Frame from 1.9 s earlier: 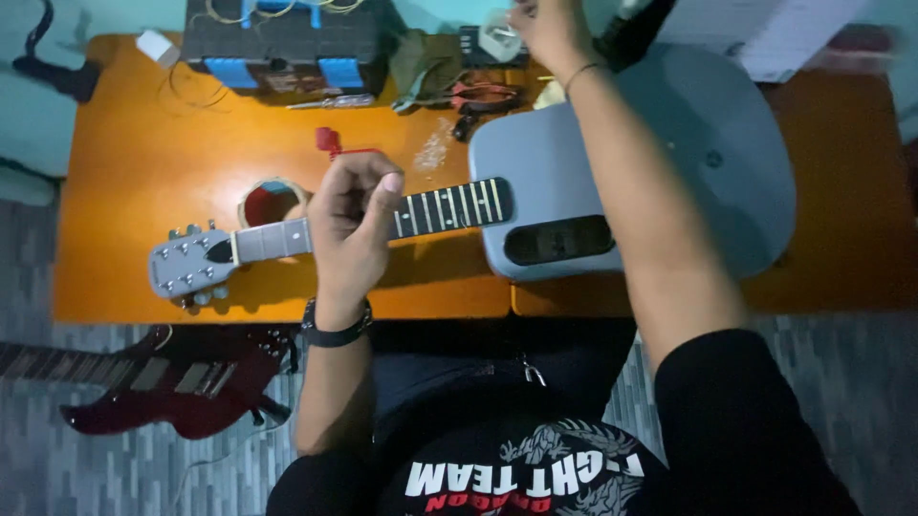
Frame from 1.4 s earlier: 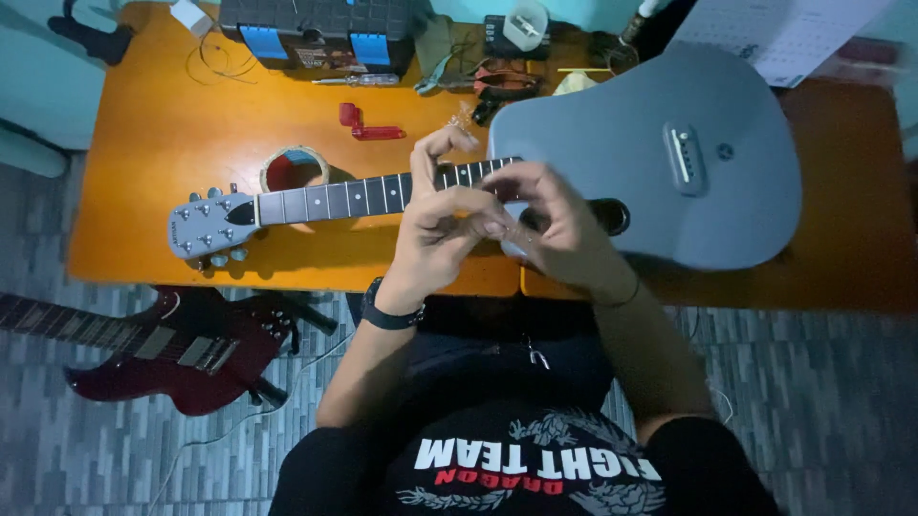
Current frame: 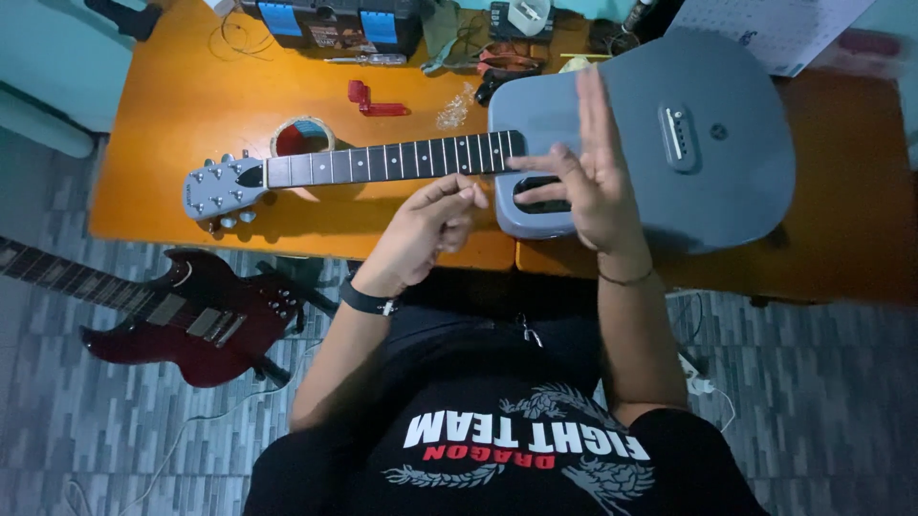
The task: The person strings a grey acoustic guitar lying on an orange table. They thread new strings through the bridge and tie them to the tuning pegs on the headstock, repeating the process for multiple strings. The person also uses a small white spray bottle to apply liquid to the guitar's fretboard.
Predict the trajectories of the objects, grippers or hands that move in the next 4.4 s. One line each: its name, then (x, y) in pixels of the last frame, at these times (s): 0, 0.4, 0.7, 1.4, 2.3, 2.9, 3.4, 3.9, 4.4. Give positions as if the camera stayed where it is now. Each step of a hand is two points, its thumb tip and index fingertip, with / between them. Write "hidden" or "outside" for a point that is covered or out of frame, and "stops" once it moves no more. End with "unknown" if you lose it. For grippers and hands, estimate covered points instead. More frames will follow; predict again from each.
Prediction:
bronze guitar string: (473, 193) (469, 186) (479, 216) (460, 210) (470, 219) (435, 218) (483, 229) (431, 215) (472, 227)
left hand: (468, 188)/(479, 206) (460, 182)/(476, 199) (484, 206)/(497, 222) (450, 206)/(456, 215) (459, 232)/(482, 236) (415, 220)/(429, 216) (490, 247)/(493, 242) (426, 227)/(432, 231) (471, 245)/(469, 241)
right hand: (551, 151)/(592, 76) (622, 187)/(625, 152) (482, 207)/(465, 180) (473, 229)/(480, 232) (510, 193)/(503, 186) (484, 238)/(489, 234) (499, 229)/(507, 229) (485, 211)/(479, 204) (489, 247)/(495, 250)

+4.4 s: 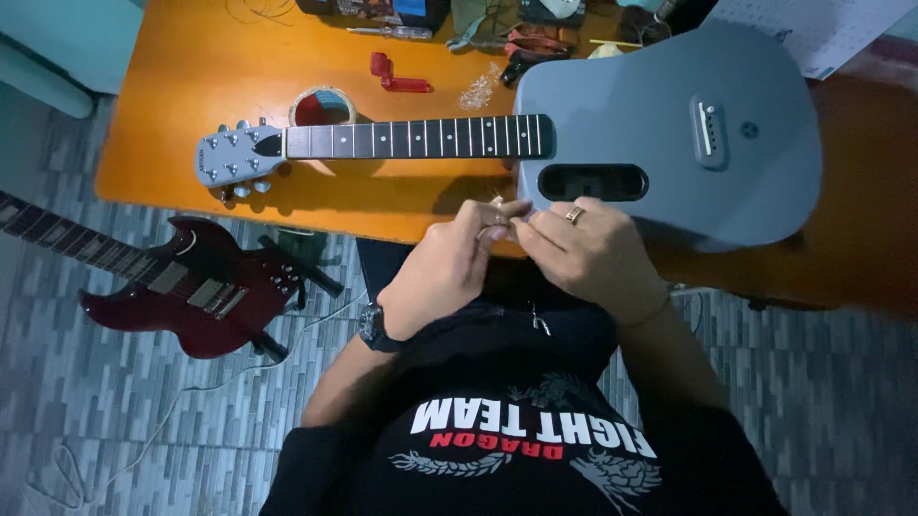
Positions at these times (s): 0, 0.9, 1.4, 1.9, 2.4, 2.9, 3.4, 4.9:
left hand: (501, 230)/(499, 226) (503, 231)/(519, 235) (484, 216)/(500, 222) (488, 215)/(500, 217) (475, 201)/(489, 202) (476, 197)/(488, 202) (491, 212)/(488, 200) (499, 230)/(494, 223)
right hand: (515, 233)/(521, 237) (509, 207)/(505, 198) (507, 231)/(502, 223) (528, 234)/(505, 213) (512, 226)/(517, 218) (553, 190)/(557, 191) (528, 199)/(532, 200) (531, 193)/(535, 196)

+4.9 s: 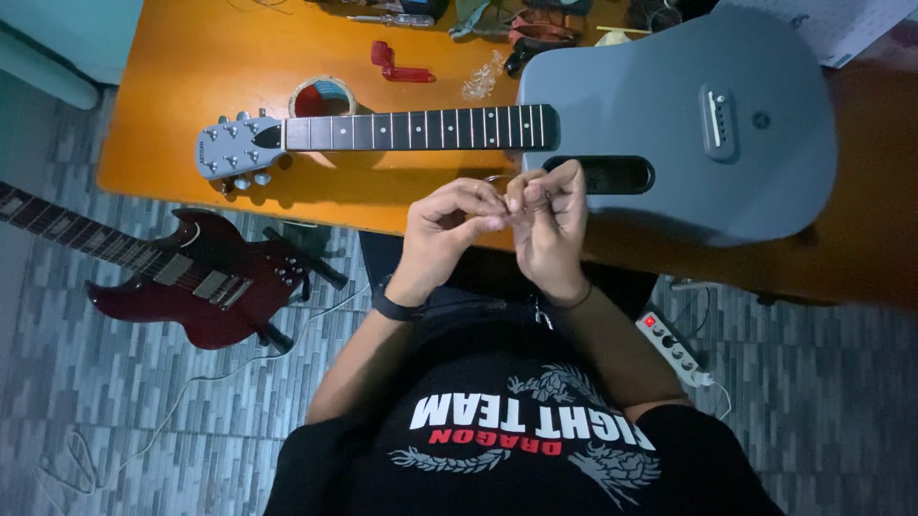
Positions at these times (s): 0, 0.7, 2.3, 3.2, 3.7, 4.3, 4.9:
bronze guitar string: (499, 189) (494, 183) (497, 192) (320, 36) hidden hidden hidden
left hand: (504, 221)/(498, 213) (490, 202)/(474, 197) (493, 220)/(491, 213) (324, 27)/(313, 17) unknown
right hand: (537, 183)/(541, 186) (538, 179)/(542, 180) (530, 168)/(532, 171) (472, 150)/(469, 124) (420, 144)/(414, 136) (392, 126)/(386, 115) (278, 121)/(264, 120)

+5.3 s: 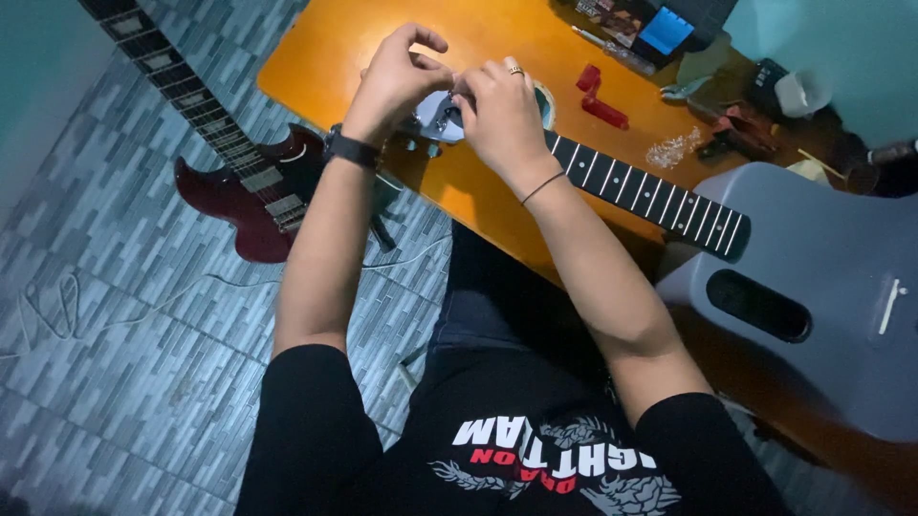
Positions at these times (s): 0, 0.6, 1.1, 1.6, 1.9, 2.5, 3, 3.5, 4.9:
dark-handled metal pliers: hidden hidden hidden hidden outside (907, 418) outside outside outside
left hand: (452, 76)/(444, 52) (434, 84)/(435, 69) (505, 114)/(498, 115) (710, 93)/(715, 108) (824, 224)/(867, 231) (876, 267)/(914, 283) (911, 280)/outside outside (912, 277)/(914, 285)
right hand: (457, 97)/(461, 96) (486, 106)/(462, 100) (545, 93)/(541, 78) (747, 157)/(782, 126) outside (886, 417)/(916, 410) outside outside (909, 343)/(894, 370)

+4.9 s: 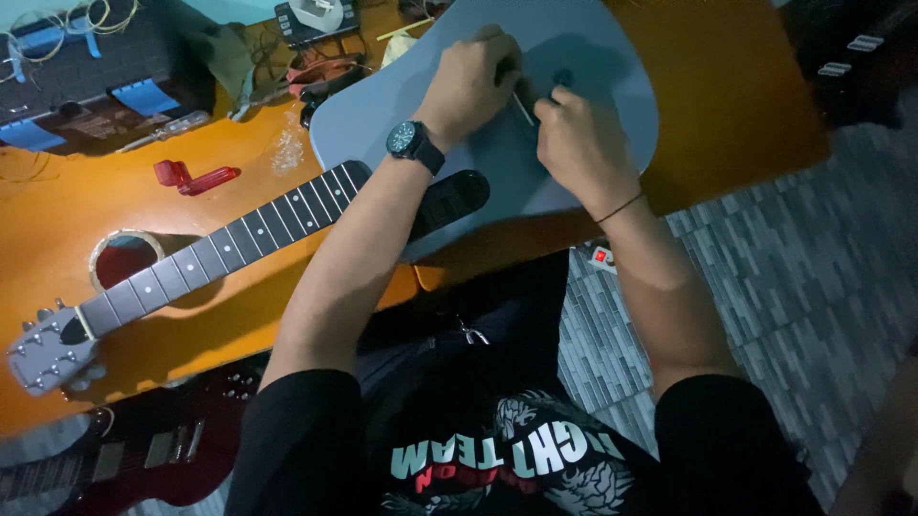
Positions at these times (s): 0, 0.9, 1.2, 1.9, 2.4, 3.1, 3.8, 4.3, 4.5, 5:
thin guitar string: hidden hidden hidden hidden hidden hidden hidden (271, 197) (287, 254) (310, 318)
dark-handled metal pliers: (536, 100) (681, 71) (677, 96) (667, 155) stops
small white bridge pin: hidden hidden hidden (550, 66) (549, 69) (545, 62) outside hidden hidden hidden
left hand: (506, 65)/(514, 68) (513, 62)/(524, 58) (527, 64)/(533, 59) (497, 82)/(508, 72) (477, 88)/(491, 79) (469, 77)/(483, 61) (218, 89)/(231, 99) (288, 218)/(275, 201) (286, 267)/(292, 247) (267, 385)/(292, 381)
right hand: (556, 113)/(564, 146) (680, 82)/(675, 52) (660, 104)/(653, 123) (552, 81)/(546, 59) (552, 81)/(547, 61) (541, 82)/(542, 63) outside (298, 186)/(285, 186) (295, 249)/(292, 238) (346, 312)/(347, 300)

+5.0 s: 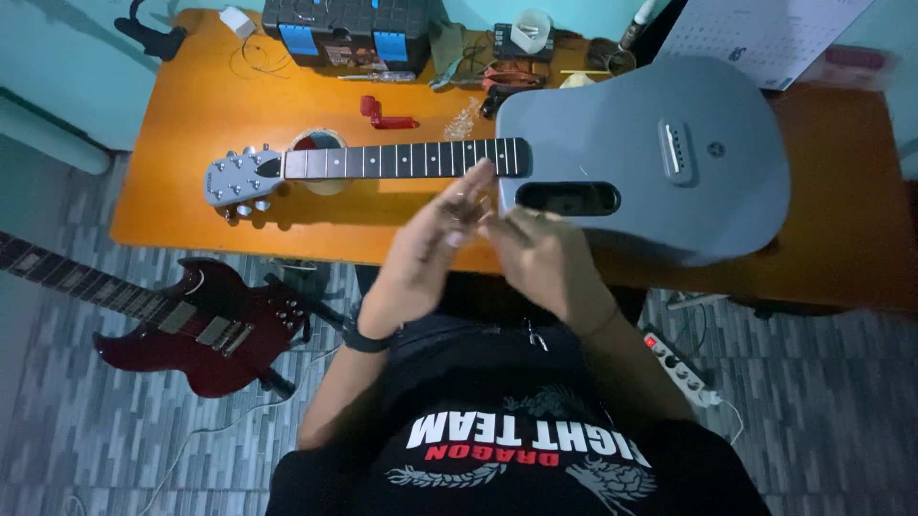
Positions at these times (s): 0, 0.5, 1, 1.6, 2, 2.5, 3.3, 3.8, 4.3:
thin guitar string: (480, 215) (508, 265) (477, 245) (515, 272) (491, 263) (520, 256) (493, 259) (524, 279) (513, 265)
left hand: (462, 230)/(474, 239) (492, 271)/(510, 281) (461, 249)/(481, 249) (508, 287)/(516, 293) (483, 266)/(496, 275) (519, 278)/(529, 272) (480, 249)/(491, 262) (527, 283)/(530, 298) (507, 267)/(520, 278)
right hand: (486, 237)/(490, 228) (523, 244)/(524, 245) (515, 244)/(509, 228) (536, 288)/(533, 287) (518, 278)/(512, 261) (520, 302)/(518, 297) (519, 280)/(515, 272) (532, 297)/(529, 297) (527, 249)/(516, 250)

